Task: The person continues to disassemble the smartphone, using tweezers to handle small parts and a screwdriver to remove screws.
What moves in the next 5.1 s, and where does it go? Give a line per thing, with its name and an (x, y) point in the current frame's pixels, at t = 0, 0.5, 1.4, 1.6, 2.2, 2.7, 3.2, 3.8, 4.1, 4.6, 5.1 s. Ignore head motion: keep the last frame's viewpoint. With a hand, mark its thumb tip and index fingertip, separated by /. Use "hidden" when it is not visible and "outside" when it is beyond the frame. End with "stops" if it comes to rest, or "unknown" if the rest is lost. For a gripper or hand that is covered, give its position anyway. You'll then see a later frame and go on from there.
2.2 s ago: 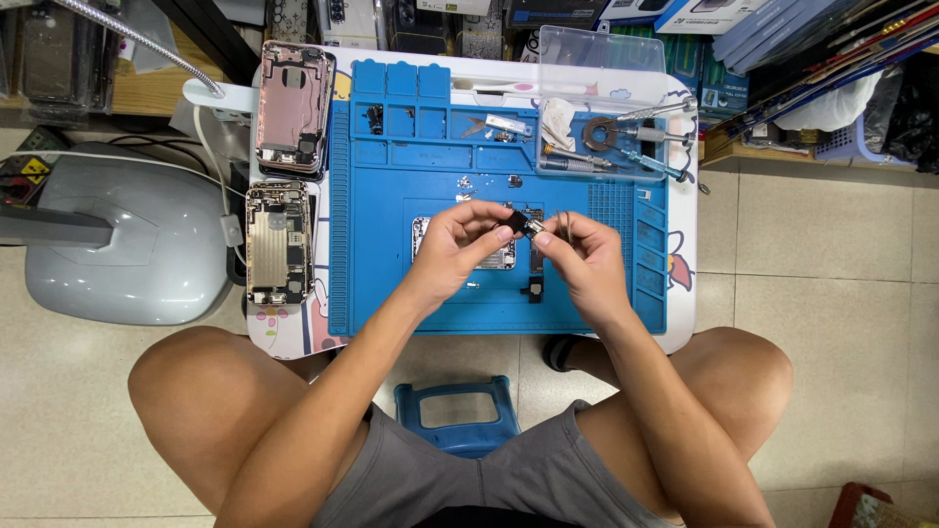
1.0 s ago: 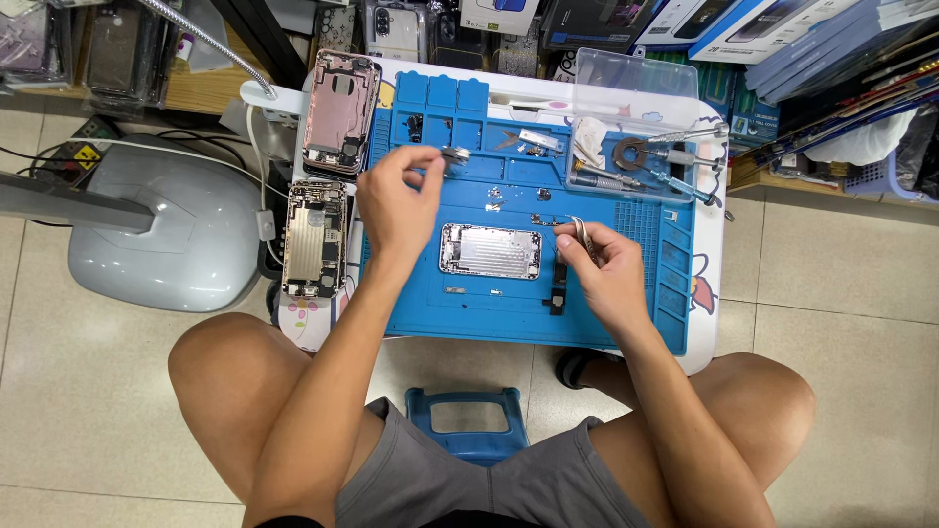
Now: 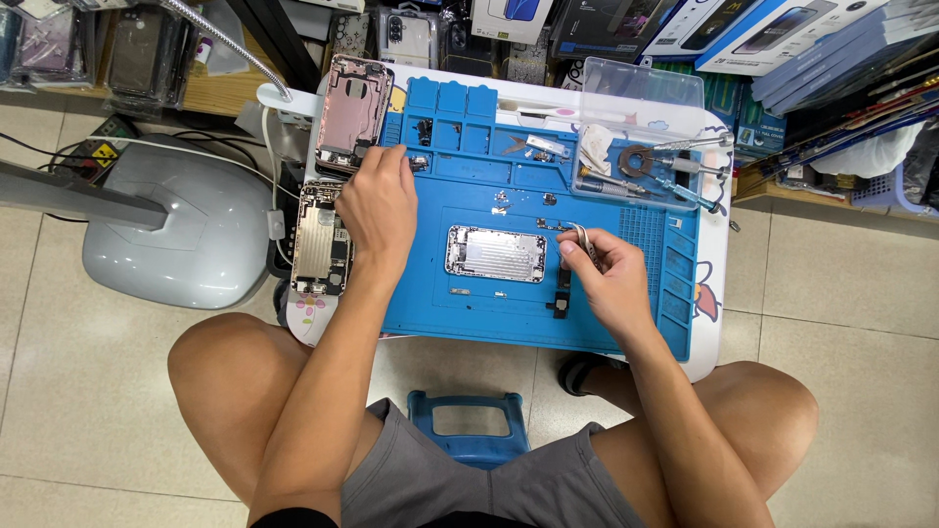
metal tweezers: (585, 242) (584, 236) (567, 265) (566, 263) (562, 266) stops
left hand: (401, 162)/(403, 153) (518, 243)/(513, 240) (534, 282)/(536, 258) stops
right hand: (564, 243)/(557, 240) (583, 240)/(571, 231) (562, 265)/(559, 261) stops

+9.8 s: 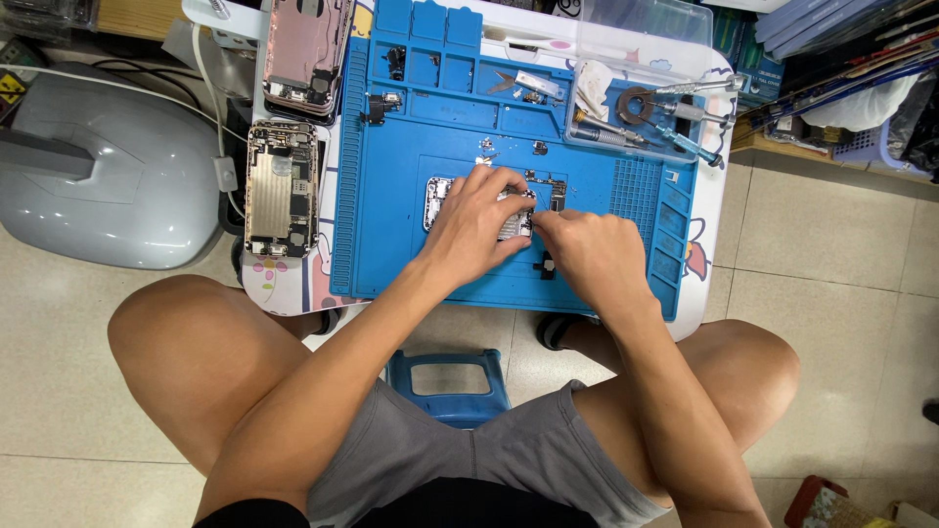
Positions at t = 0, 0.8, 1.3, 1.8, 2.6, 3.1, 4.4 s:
metal tweezers: (536, 224) (544, 222) (556, 222) (549, 222) (562, 214) (572, 206) (573, 219)
tiny dark phone part: hidden hidden hidden hidden (532, 201) (484, 143) hidden
left hand: (523, 242)/(528, 208) (523, 243)/(527, 209) (523, 243)/(525, 208) (522, 243)/(524, 209) (525, 201)/(529, 201) (476, 148)/(483, 147) (415, 102)/(412, 103)
right hand: (552, 227)/(540, 225) (543, 227)/(543, 210) (551, 222)/(549, 216) (549, 224)/(544, 217) (561, 214)/(551, 210) (566, 205)/(560, 198) (565, 217)/(561, 210)

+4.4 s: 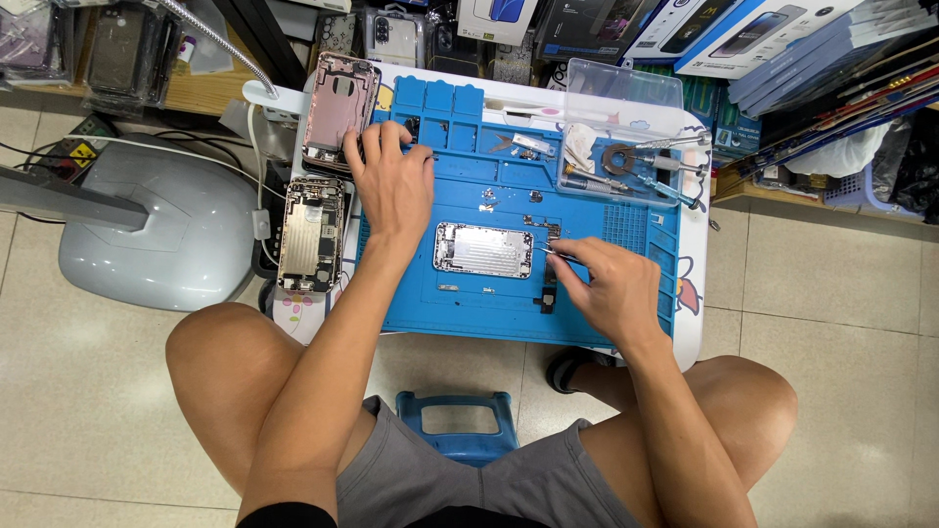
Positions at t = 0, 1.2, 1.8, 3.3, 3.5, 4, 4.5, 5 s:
metal tweezers: (562, 255) (558, 254) (556, 254) (566, 251) (577, 252) (552, 272) (548, 273) (542, 277)
left hand: (425, 160)/(423, 161) (434, 175)/(430, 169) (437, 177)/(433, 170) (491, 205)/(482, 206) (526, 268)/(522, 253) (519, 279)/(519, 255) (518, 279)/(517, 263) (518, 281)/(515, 264)
right hand: (555, 253)/(550, 247) (554, 252)/(547, 247) (551, 253)/(546, 248) (555, 251)/(554, 244) (570, 250)/(569, 246) (546, 273)/(545, 269) stops

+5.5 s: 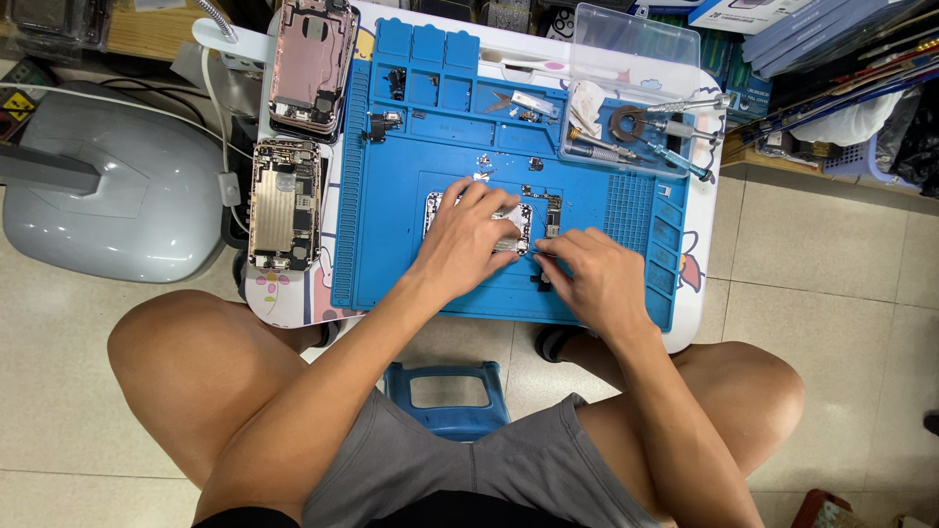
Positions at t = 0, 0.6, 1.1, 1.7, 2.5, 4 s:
metal tweezers: (541, 252) (534, 251) (531, 249) (532, 249) (543, 242) (558, 233)
left hand: (514, 257)/(513, 238) (514, 258)/(514, 237) (514, 258)/(513, 238) (516, 257)/(515, 238) (518, 249)/(520, 228) (509, 218)/(515, 207)
right hand: (544, 254)/(541, 249) (539, 251)/(533, 248) (538, 248)/(533, 248) (538, 248)/(530, 247) (539, 240)/(531, 241) (543, 226)/(539, 217)

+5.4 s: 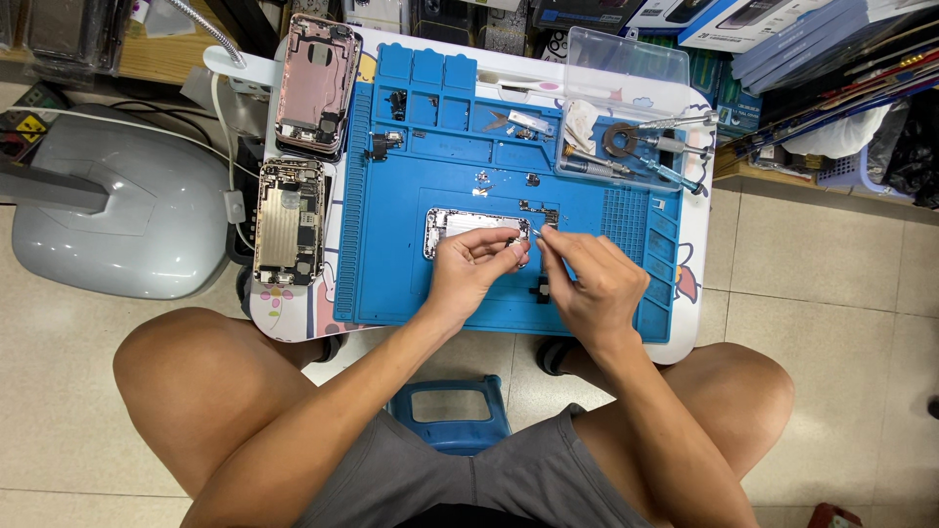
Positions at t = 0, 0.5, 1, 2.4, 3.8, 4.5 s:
metal tweezers: (547, 239) (545, 214) (500, 151) (553, 206) (556, 222) (578, 225)
tiny metal phone part: (522, 241) (519, 225) (509, 216) (507, 200) (525, 211) hidden
left hand: (525, 250)/(520, 230) (518, 235)/(515, 216) (510, 223)/(506, 205) (510, 211)/(505, 189) (520, 220)/(519, 201) (414, 148)/(420, 149)
right hand: (549, 235)/(536, 234) (549, 211)/(540, 210) (506, 153)/(501, 155) (551, 209)/(543, 194) (555, 222)/(545, 211) (577, 223)/(570, 213)

